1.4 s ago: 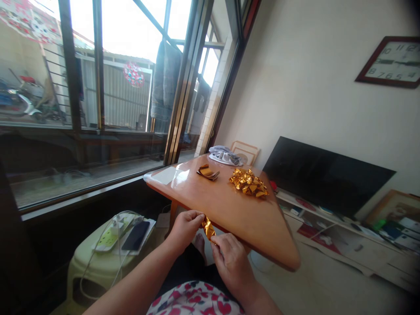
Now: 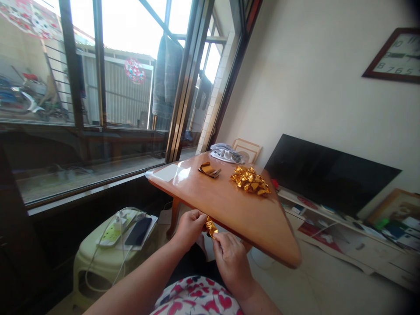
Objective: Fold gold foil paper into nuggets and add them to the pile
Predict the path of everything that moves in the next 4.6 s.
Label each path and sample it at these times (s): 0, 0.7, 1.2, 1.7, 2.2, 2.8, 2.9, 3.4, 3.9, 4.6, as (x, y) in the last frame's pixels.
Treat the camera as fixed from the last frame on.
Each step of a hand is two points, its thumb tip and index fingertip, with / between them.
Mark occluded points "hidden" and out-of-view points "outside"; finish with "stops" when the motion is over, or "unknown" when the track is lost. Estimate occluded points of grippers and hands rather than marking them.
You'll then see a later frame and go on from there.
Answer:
folded gold foil nugget: (211, 227) (211, 227) (211, 227) (206, 220) (209, 201) (221, 182) (222, 182) (230, 180) (231, 180) (235, 179)
left hand: (208, 218)/(207, 224) (208, 218)/(207, 223) (208, 217)/(208, 221) (203, 214)/(205, 217) (206, 197)/(208, 198) (217, 182)/(217, 181) (218, 181)/(219, 181) (226, 179)/(224, 176) (226, 180)/(225, 177) (229, 178)/(228, 176)
right hand: (219, 240)/(213, 240) (219, 239)/(213, 239) (221, 238)/(216, 233) (220, 238)/(220, 227) (223, 221)/(223, 215) (234, 201)/(232, 200) (235, 198)/(233, 198) (235, 189)/(236, 189) (237, 186)/(235, 187) (241, 183)/(237, 187)

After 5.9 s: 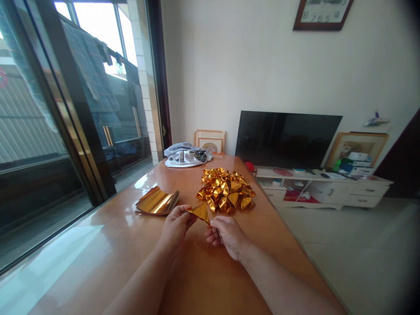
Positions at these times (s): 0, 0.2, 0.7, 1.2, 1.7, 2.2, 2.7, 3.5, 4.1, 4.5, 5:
left hand: (194, 214)/(190, 209) (195, 213)/(191, 209) (194, 214)/(190, 209) (195, 213)/(191, 209) (193, 213)/(190, 209) (199, 219)/(197, 214) (201, 221)/(203, 207) (200, 223)/(206, 209) (200, 223)/(201, 215) (198, 225)/(202, 222) (200, 217)/(201, 216)
right hand: (211, 223)/(209, 228) (212, 225)/(210, 229) (213, 224)/(210, 231) (213, 225)/(211, 229) (212, 224)/(212, 226) (216, 221)/(211, 220) (217, 219)/(212, 208) (220, 220)/(211, 207) (220, 220)/(214, 215) (220, 221)/(215, 220) (216, 217)/(213, 215)

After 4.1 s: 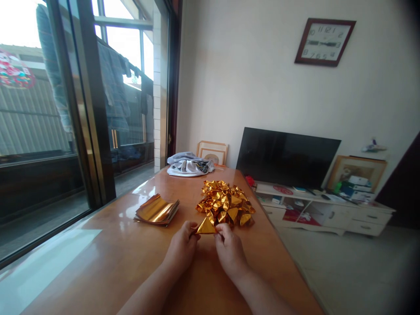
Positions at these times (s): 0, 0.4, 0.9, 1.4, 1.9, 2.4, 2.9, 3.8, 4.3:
left hand: (198, 237)/(201, 228) (196, 238)/(201, 235) (199, 230)/(200, 229) (196, 220)/(201, 229) (213, 243)/(215, 236) (211, 241)/(210, 235) (211, 242)/(210, 235) (206, 239)/(208, 234) (203, 230)/(205, 231)
right hand: (219, 235)/(214, 229) (219, 236)/(214, 234) (215, 231)/(212, 229) (222, 224)/(217, 232) (222, 224)/(217, 233) (220, 225)/(216, 229) (216, 235)/(213, 231) (222, 227)/(223, 233) (221, 228)/(220, 229)

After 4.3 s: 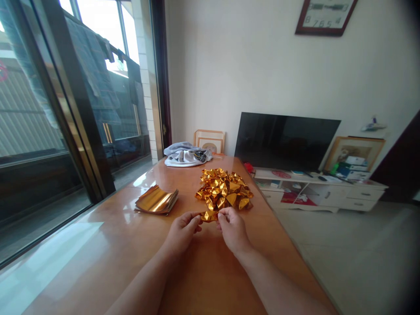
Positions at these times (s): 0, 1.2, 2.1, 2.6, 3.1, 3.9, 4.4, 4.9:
folded gold foil nugget: (209, 215) (210, 213) (203, 216) (204, 215) (204, 219) (206, 218) (203, 213) (200, 213)
left hand: (202, 216)/(204, 217) (204, 221)/(206, 212) (204, 218)/(203, 217) (208, 221)/(208, 218) (208, 220)/(207, 218) (207, 226)/(206, 219) (203, 224)/(203, 220) (201, 219)/(201, 217)
right hand: (219, 213)/(219, 214) (221, 216)/(220, 221) (215, 216)/(214, 218) (213, 220)/(214, 219) (212, 221)/(212, 222) (214, 221)/(214, 222) (212, 218)/(210, 210) (213, 221)/(214, 215)

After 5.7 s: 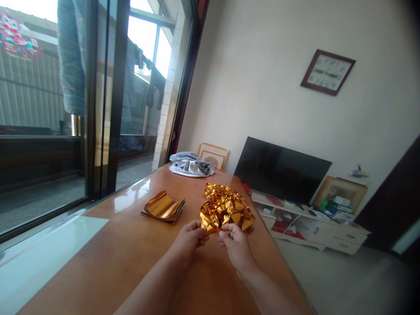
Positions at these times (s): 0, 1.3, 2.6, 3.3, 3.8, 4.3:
folded gold foil nugget: (211, 227) (231, 202) hidden hidden hidden hidden
left hand: (210, 231)/(207, 228) (197, 218)/(195, 221) (179, 211)/(177, 210) (171, 213)/(165, 208) unknown
right hand: (220, 231)/(221, 230) (238, 201)/(236, 201) (229, 252)/(229, 263) (227, 261)/(224, 266) (228, 263)/(223, 265) (227, 264)/(223, 268)

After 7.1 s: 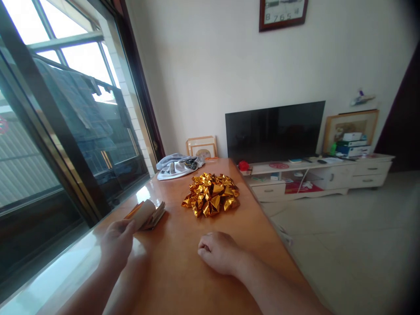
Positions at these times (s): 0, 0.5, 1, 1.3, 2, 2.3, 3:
gold foil sheet with white back: (140, 214) (181, 217) (195, 236) (194, 241) (197, 241) (198, 238) (195, 237)
left hand: (138, 221)/(132, 224) (167, 213)/(166, 216) (176, 221)/(175, 225) (177, 226)/(176, 228) (198, 275)/(195, 259) (192, 263)/(195, 265) (191, 259)/(192, 264)
right hand: (203, 252)/(201, 254) (204, 225)/(205, 220) (203, 231)/(201, 225) (206, 237)/(204, 222) (208, 236)/(209, 221) (208, 234)/(209, 222) (214, 251)/(215, 257)

